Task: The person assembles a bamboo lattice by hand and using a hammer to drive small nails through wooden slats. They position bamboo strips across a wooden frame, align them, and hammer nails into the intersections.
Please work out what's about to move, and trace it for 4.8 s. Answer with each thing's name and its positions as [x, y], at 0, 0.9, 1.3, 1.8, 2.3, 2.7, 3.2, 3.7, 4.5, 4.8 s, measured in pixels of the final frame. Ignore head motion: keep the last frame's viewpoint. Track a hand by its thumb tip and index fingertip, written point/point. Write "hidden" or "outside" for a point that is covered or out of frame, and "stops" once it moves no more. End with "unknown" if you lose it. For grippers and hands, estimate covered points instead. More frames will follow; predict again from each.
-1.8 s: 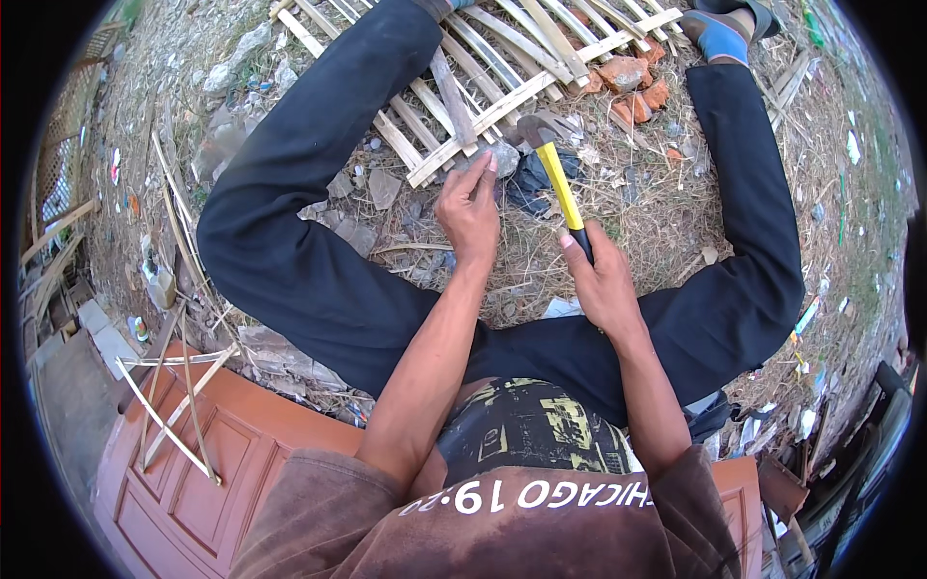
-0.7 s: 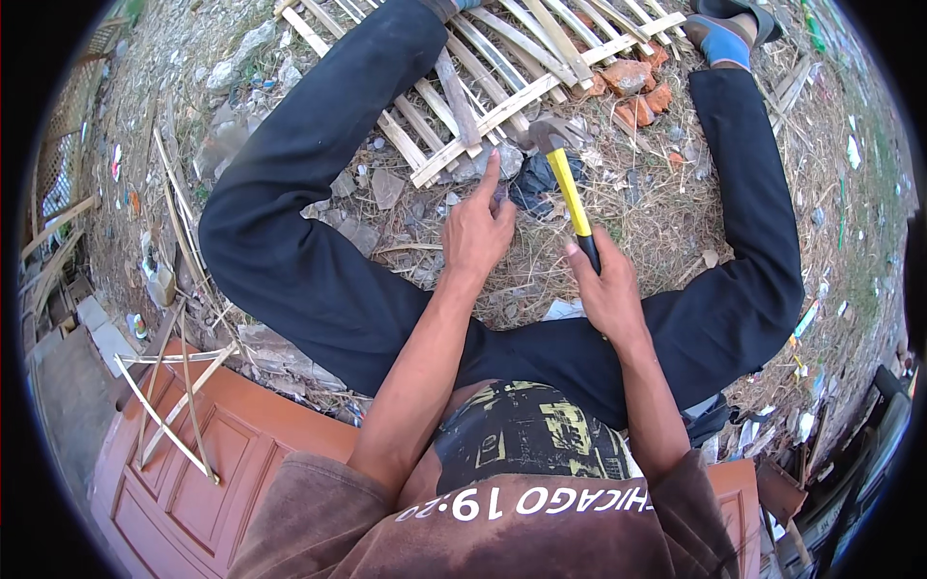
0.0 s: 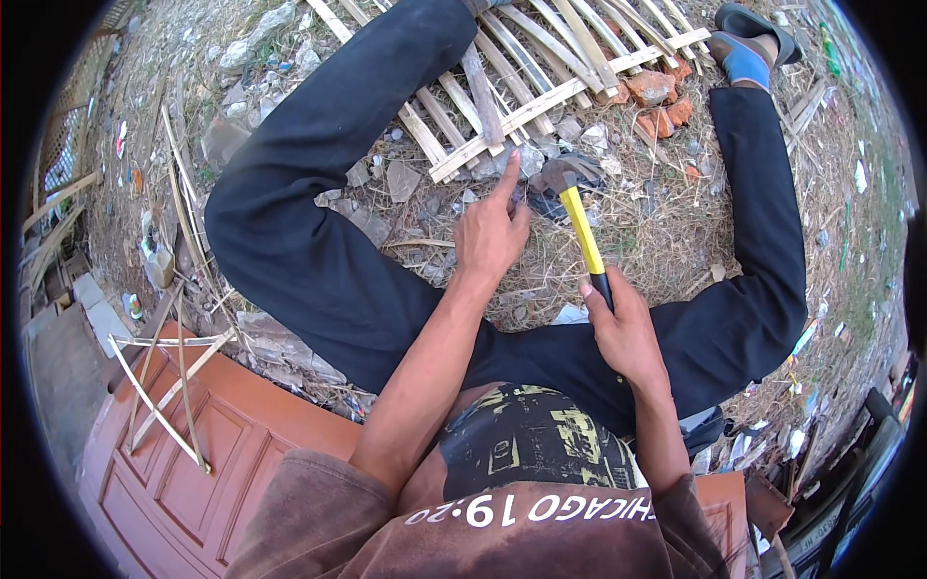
yellow and black claw hammer: [584, 236] [618, 226] [615, 223] [612, 221] [608, 215] [655, 172] [646, 176] [647, 191] stops
bamboo slat lattice panel: [507, 52] [507, 52] [507, 52] [507, 52] [507, 52] [514, 32] [507, 3] outside [474, 8] [474, 8]
grey flat stone: [521, 161] [521, 161] [521, 161] [521, 161] [521, 161] [521, 161] [521, 161] [514, 159] [506, 176] [490, 199]
left hand: [520, 211]/[513, 156] [531, 180]/[510, 152] [528, 181]/[515, 168] [517, 178]/[505, 158] [498, 181]/[477, 170] [443, 168]/[430, 181] [425, 143]/[425, 146] [388, 111]/[391, 123] [494, 156]/[493, 143] [492, 162]/[495, 148]
right hand: [585, 287]/[599, 295] [606, 276]/[613, 289] [601, 276]/[611, 291] [599, 275]/[611, 291] [594, 268]/[602, 279] [639, 219]/[651, 204] [633, 220]/[655, 198] [520, 178]/[537, 132] [518, 210]/[521, 178] [512, 240]/[505, 210]

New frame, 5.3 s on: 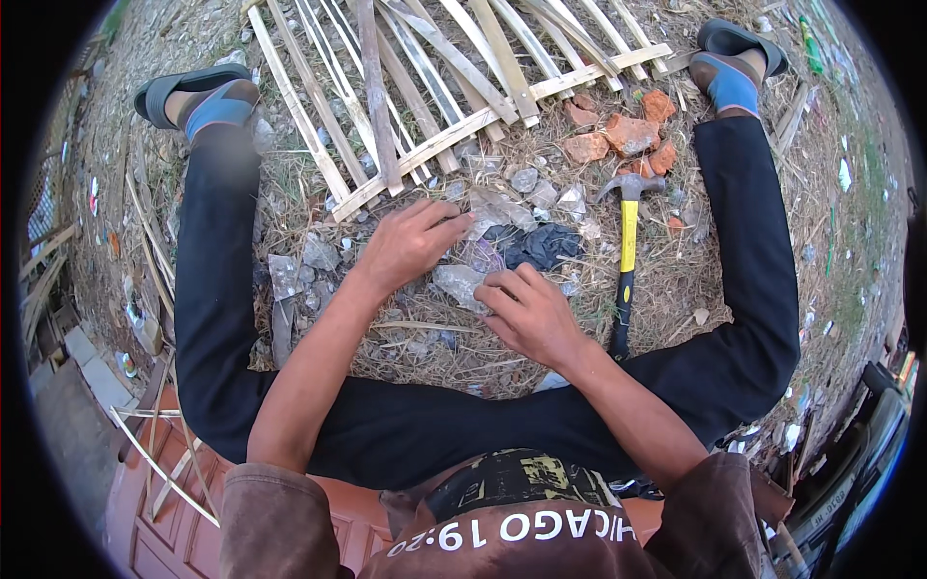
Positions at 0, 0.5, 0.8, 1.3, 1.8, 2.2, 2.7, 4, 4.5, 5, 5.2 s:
grey flat stone: [463, 287] [462, 285] [463, 286] [465, 287] [468, 284] [471, 285] [475, 284] [469, 237] stops
small metal nail: hidden hidden hidden hidden hidden hidden hidden [471, 279] [474, 254] stops
left hand: [458, 237]/[467, 223] [454, 238]/[461, 224] [454, 240]/[458, 228] [460, 238]/[459, 225] [457, 237]/[456, 223] [456, 242]/[452, 225] [459, 236]/[455, 225] [457, 295]/[457, 282] [459, 271]/[453, 244] [461, 257]/[472, 246] [459, 252]/[463, 243]
right hand: [491, 320]/[480, 295] [490, 318]/[478, 294] [490, 318]/[480, 295] [489, 320]/[480, 296] [494, 313]/[485, 284] [495, 310]/[488, 284] [493, 310]/[485, 283] [492, 275]/[484, 258] [484, 253]/[481, 244] [470, 259]/[455, 257] [477, 257]/[472, 248]

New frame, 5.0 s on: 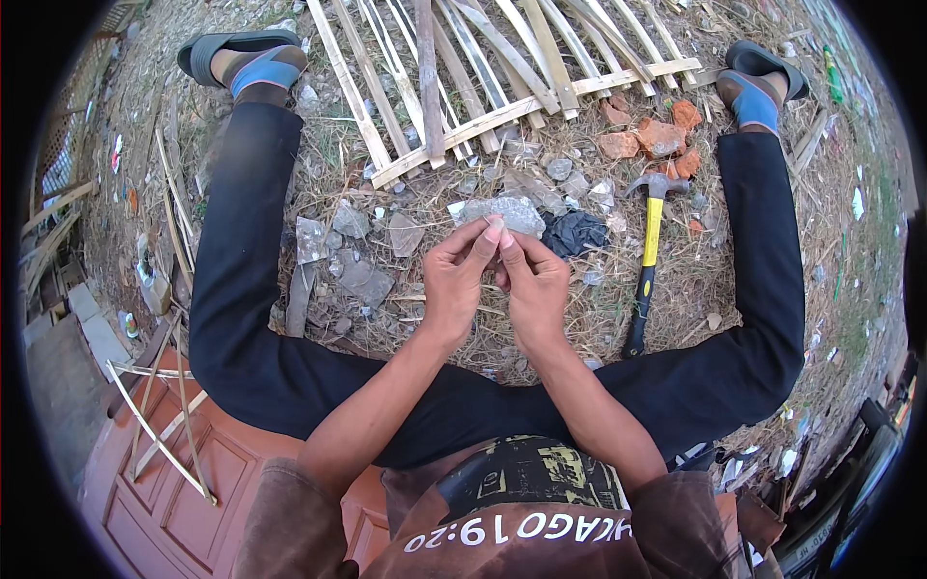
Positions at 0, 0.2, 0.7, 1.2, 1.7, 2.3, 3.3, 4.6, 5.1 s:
yellow and black claw hammer: [650, 252] [650, 252] [650, 252] [650, 252] [650, 252] [649, 251] [577, 259] [561, 267] [560, 271]
small metal nail: [501, 229] [505, 228] [509, 235] [519, 208] [516, 208] hidden hidden hidden hidden
left hand: [495, 233]/[505, 226] [492, 229]/[496, 223] [500, 246]/[503, 237] [502, 236]/[503, 205] [515, 260]/[505, 210] [519, 256]/[507, 205] unknown
right hand: [503, 235]/[488, 234] [510, 235]/[504, 228] [512, 233]/[511, 232] [527, 215]/[526, 206] [532, 216]/[534, 206] [633, 281]/[660, 262] [579, 285]/[589, 274] [567, 293]/[576, 283] [560, 292]/[569, 284]

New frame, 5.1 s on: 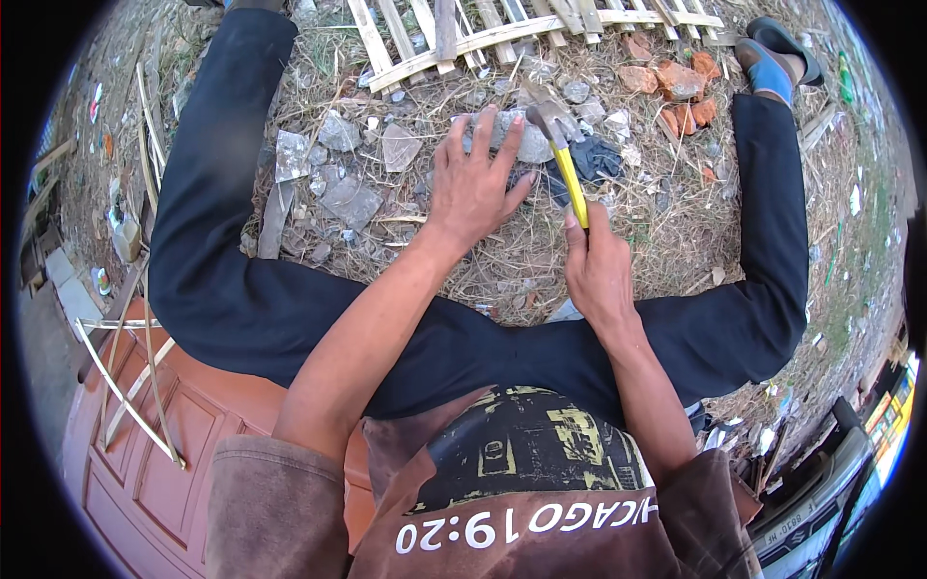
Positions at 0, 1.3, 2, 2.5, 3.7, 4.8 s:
yellow and black claw hammer: [575, 193] [577, 186] [571, 188] [572, 191] [550, 180] [585, 182]
left hand: [527, 175]/[521, 119] [526, 174]/[522, 114] [526, 175]/[521, 114] [528, 174]/[520, 114] [497, 171]/[489, 125] [519, 176]/[516, 117]
right hand: [571, 217]/[580, 210] [570, 216]/[582, 214] [564, 215]/[574, 212] [565, 219]/[578, 214] [548, 207]/[556, 204] [579, 213]/[583, 210]

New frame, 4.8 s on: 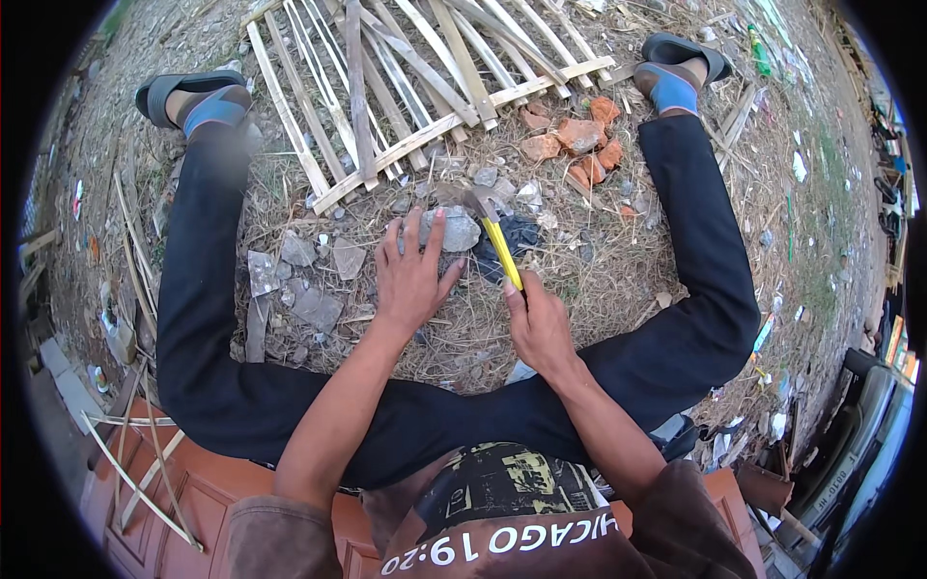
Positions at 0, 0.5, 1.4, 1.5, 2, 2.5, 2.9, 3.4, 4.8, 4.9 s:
yellow and black claw hammer: [505, 259] [501, 265] [506, 264] [497, 268] [495, 269] [497, 265] [549, 215] [579, 219] stops
left hand: [455, 264]/[440, 213] [458, 261]/[443, 209] [457, 261]/[441, 211] [458, 263]/[442, 213] [456, 262]/[441, 212] [455, 260]/[442, 211] [457, 262]/[443, 213] [448, 259]/[440, 213] [447, 237]/[447, 215] [443, 233]/[444, 215]
right hand: [507, 287]/[513, 282] [502, 292]/[507, 288] [501, 288]/[508, 291] [498, 295]/[506, 299] [498, 293]/[505, 296] [498, 291]/[505, 294] [546, 245]/[556, 239] [524, 231]/[533, 210] [465, 223]/[469, 218] [462, 225]/[466, 218]

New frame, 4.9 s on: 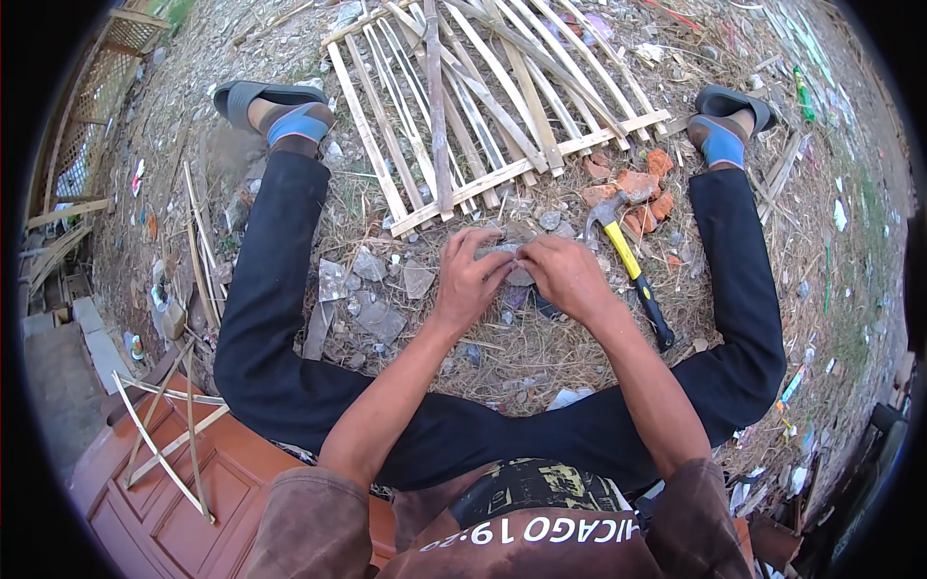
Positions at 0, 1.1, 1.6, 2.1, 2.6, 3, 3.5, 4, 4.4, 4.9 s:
yellow and black claw hammer: [632, 265] [632, 265] [632, 265] [632, 265] [632, 265] [632, 265] [632, 265] [628, 264] [645, 278] [655, 268]
bamboo slat lattice panel: [485, 97] [486, 88] [487, 113] [502, 118] [503, 122] [501, 124] [508, 119] [502, 116] [502, 122] [509, 120]
left hand: [506, 268]/[509, 251] [382, 202]/[392, 211] [422, 242]/[417, 241] [443, 248]/[437, 250] [444, 256]/[437, 258] [436, 246]/[429, 251] [432, 242]/[427, 246] [434, 235]/[427, 244] [435, 239]/[427, 251] [440, 236]/[435, 249]
right hand: [525, 263]/[528, 256] [644, 116]/[645, 119] [656, 112]/[657, 118] [668, 120]/[666, 124] [671, 128]/[668, 132] [662, 126]/[659, 129] [668, 127]/[670, 130] [598, 242]/[601, 239] [622, 266]/[625, 257] [628, 251]/[627, 245]

